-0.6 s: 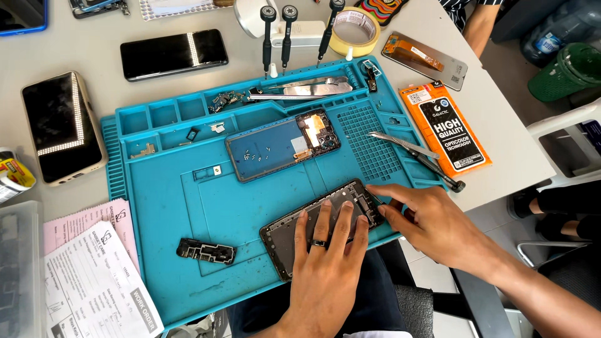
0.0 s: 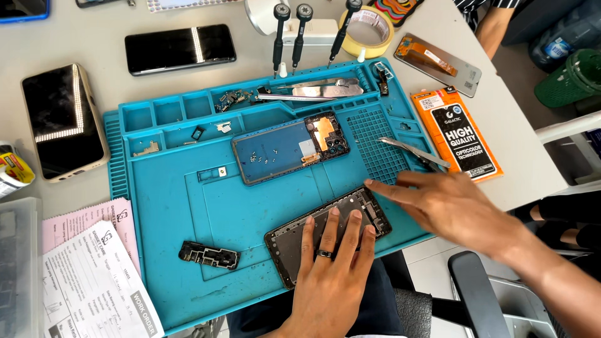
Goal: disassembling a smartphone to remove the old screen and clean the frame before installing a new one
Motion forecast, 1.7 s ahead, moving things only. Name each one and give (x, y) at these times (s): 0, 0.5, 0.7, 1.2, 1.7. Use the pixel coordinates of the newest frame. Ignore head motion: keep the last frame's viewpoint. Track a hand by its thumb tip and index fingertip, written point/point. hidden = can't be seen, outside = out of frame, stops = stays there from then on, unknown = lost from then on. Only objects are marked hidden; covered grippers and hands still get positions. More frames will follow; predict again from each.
left hand: (365, 256)/(370, 230) (372, 246)/(370, 229) (372, 243)/(369, 229) (368, 247)/(366, 228) (357, 253)/(362, 243)
right hand: (396, 196)/(370, 179) (372, 183)/(326, 194) (363, 188)/(319, 199) (354, 190)/(316, 203) (306, 208)/(269, 225)

